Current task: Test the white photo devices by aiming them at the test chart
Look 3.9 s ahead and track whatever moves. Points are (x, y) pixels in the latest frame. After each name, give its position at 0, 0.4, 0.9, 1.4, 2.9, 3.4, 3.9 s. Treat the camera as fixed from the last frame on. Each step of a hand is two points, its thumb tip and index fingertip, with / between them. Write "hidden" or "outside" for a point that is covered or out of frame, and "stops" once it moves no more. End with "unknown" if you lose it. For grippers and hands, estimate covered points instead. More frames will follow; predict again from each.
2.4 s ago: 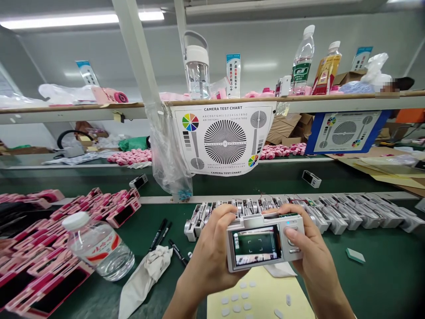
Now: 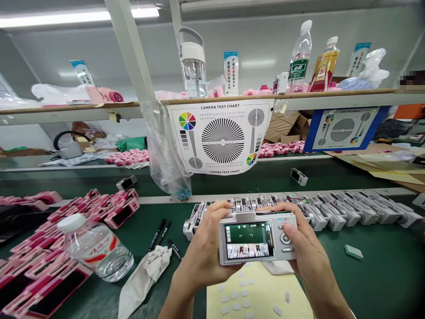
left hand: (243, 254)/(233, 214) (246, 255)/(234, 215) (246, 255)/(235, 214) (236, 277)/(234, 230) (191, 269)/(227, 232) (225, 248)/(201, 233) (159, 223)/(185, 238)
right hand: (282, 220)/(272, 211) (280, 218)/(271, 209) (282, 218)/(272, 209) (258, 230)/(247, 225) (293, 257)/(273, 244) (255, 255)/(240, 250) (250, 242)/(241, 244)

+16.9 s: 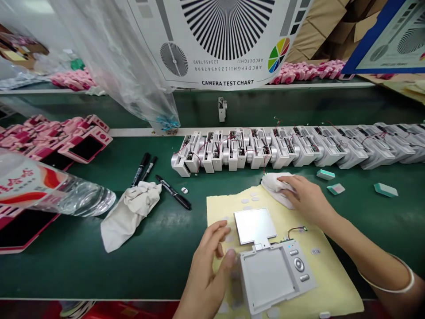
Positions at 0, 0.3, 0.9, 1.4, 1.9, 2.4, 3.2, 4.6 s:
white wiping cloth: (279, 188) (308, 199) (307, 235) (256, 248) (271, 240) (255, 257) (307, 239) (330, 201)
left hand: (232, 245)/(233, 233) (248, 246)/(251, 236) (249, 245)/(248, 234) (253, 248)/(253, 232) (248, 248)/(248, 237) (248, 246)/(246, 232) (247, 235)/(245, 226) (244, 235)/(243, 229)
right hand: (284, 187)/(276, 181) (309, 193)/(315, 196) (313, 231)/(300, 244) (271, 235)/(261, 247) (273, 228)/(272, 237) (269, 235)/(264, 241) (293, 222)/(284, 226) (318, 297)/(310, 258)

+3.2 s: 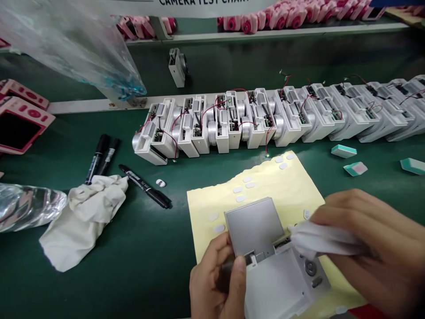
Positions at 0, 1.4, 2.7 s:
white wiping cloth: (322, 240) (349, 186) (349, 186)
right hand: (311, 229)/(299, 235) (334, 308)/(324, 262) unknown

